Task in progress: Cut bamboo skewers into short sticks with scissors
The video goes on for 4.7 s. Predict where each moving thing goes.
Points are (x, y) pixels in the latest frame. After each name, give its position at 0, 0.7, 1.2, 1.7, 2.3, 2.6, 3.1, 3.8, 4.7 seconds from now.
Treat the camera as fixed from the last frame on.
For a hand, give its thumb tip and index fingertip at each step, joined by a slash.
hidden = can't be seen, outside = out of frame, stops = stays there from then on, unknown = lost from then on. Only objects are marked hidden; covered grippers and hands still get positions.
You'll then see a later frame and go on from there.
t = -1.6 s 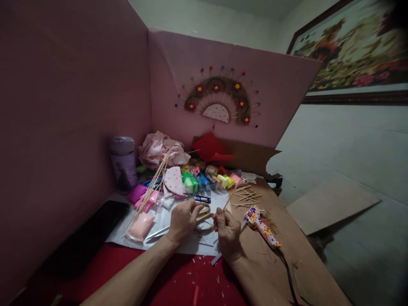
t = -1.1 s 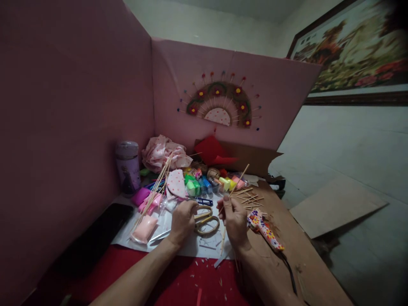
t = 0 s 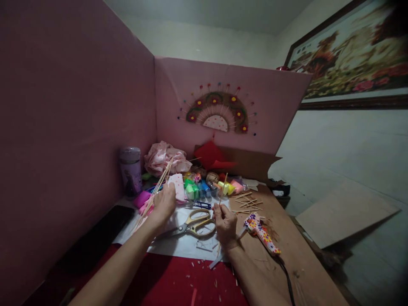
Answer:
gold-handled scissors: (190, 225) (190, 225) (190, 225) (190, 225) (190, 225) (190, 225) (190, 225) (194, 225) (198, 220)
long bamboo skewer: hidden (164, 174) (198, 174) (197, 178) (198, 184) (183, 190) (178, 196) (180, 178) (165, 162)
short bamboo stick: (223, 190) (216, 192) (224, 193) (199, 218) (197, 224) (195, 225) (190, 218) (188, 211) (174, 188)
left hand: (172, 192)/(173, 190) (159, 185)/(161, 185) (197, 201)/(195, 201) (196, 206)/(194, 206) (201, 206)/(200, 205) (190, 196)/(189, 198) (184, 191)/(181, 194) (189, 197)/(188, 198) (180, 195)/(181, 193)
right hand: (215, 205)/(212, 213) (212, 207)/(211, 217) (212, 210)/(206, 212) (199, 221)/(193, 221) (195, 223)/(193, 230) (196, 219)/(193, 232) (198, 219)/(202, 231) (212, 217)/(202, 209) (215, 216)/(204, 210)

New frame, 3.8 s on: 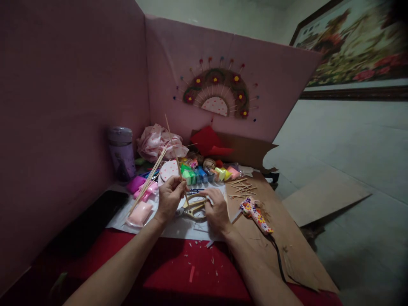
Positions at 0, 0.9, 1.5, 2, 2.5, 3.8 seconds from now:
gold-handled scissors: (191, 209) (195, 205) (225, 178) (221, 187) (214, 188) (217, 192)
long bamboo skewer: (177, 162) (160, 143) (187, 167) (193, 166) (198, 160) (207, 188)
short bamboo stick: (186, 196) (170, 172) (186, 191) (190, 188) (192, 185) (201, 212)
left hand: (187, 181)/(186, 183) (177, 179)/(178, 177) (190, 187)/(189, 188) (194, 191)/(193, 193) (196, 191)/(194, 195) (199, 188)/(197, 197)
right hand: (209, 201)/(199, 193) (212, 200)/(201, 194) (218, 180)/(222, 173) (214, 189)/(219, 182) (207, 194)/(213, 186) (203, 197)/(211, 189)

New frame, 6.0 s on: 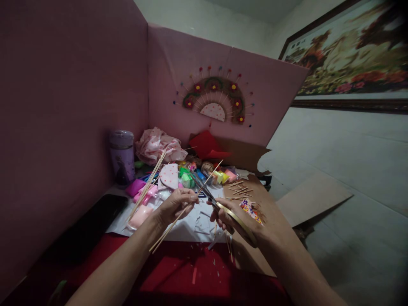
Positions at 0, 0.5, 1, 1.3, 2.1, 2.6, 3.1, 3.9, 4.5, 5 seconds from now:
long bamboo skewer: (189, 204) (187, 205) (187, 206) (187, 206) (195, 197) (192, 199) (192, 199) (192, 200) (192, 195) (193, 196)

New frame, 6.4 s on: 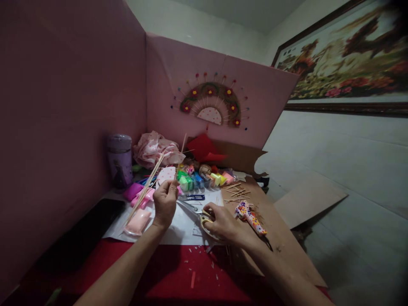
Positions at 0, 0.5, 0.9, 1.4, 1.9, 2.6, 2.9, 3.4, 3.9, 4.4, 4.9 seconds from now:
gold-handled scissors: (201, 217) (188, 228) (193, 233) stops
long bamboo skewer: (175, 180) (183, 182) (192, 193) (192, 197) (191, 198) (192, 200) (191, 198) (181, 197) (182, 197) (171, 188) (174, 189)
short bamboo stick: hidden hidden hidden hidden hidden hidden hidden (217, 190) (203, 199) (210, 176) (221, 214)
left hand: (177, 181)/(178, 186) (184, 187)/(186, 193) (196, 195)/(195, 202) (197, 198)/(193, 203) (197, 199)/(191, 205) (200, 201)/(188, 210) (195, 196)/(194, 199) (194, 196)/(197, 199) (193, 197)/(200, 197) (180, 183)/(187, 186) (183, 184)/(187, 189)
right hand: (208, 222)/(203, 214) (193, 231)/(190, 225) (202, 206)/(200, 207) (207, 195)/(204, 190) (205, 197)/(203, 196) (207, 200)/(208, 205) (205, 201)/(203, 204) (214, 198)/(214, 199) (199, 203)/(196, 200) (210, 190)/(209, 199) (217, 202)/(219, 214)

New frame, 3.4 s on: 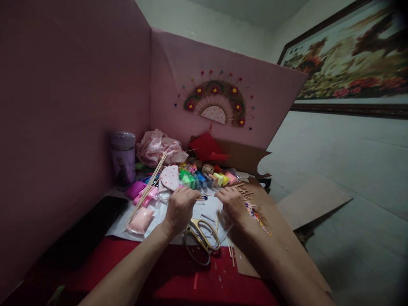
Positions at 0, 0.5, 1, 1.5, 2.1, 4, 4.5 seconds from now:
long bamboo skewer: (185, 196) (186, 196) (176, 188) (178, 188) (179, 188) (183, 189) (186, 190)
short bamboo stick: (220, 190) (207, 199) (215, 176) (224, 215) hidden hidden hidden
left hand: (198, 196)/(201, 199) (198, 197)/(204, 198) (185, 183)/(191, 185) (187, 183)/(191, 189) (187, 184)/(192, 189) (191, 187)/(195, 194) (192, 188)/(196, 195)
right hand: (218, 198)/(217, 199) (203, 203)/(199, 200) (214, 190)/(213, 200) (220, 202)/(222, 214) (220, 207)/(217, 210) unknown

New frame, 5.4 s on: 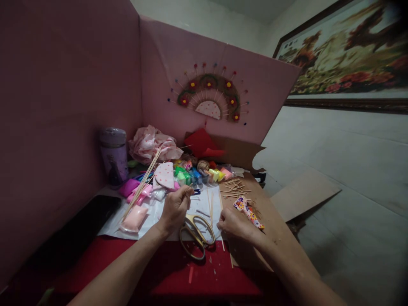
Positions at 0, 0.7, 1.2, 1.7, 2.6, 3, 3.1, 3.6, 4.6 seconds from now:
long bamboo skewer: (184, 195) (186, 197) (187, 200) (189, 199) (193, 201) stops
short bamboo stick: (222, 241) (221, 240) (229, 257) (230, 240) (240, 187) (240, 187) (240, 187) hidden hidden
left hand: (191, 191)/(193, 199) (196, 196)/(194, 205) (198, 198)/(196, 204) (198, 199)/(196, 204) (199, 200)/(197, 204) (199, 200)/(196, 204) (199, 200)/(196, 204) (196, 197)/(194, 203) (193, 186)/(194, 194)
right hand: (222, 224)/(222, 226) (223, 240)/(223, 243) (246, 281)/(241, 285) (226, 233)/(228, 238) (243, 200)/(241, 205) unknown

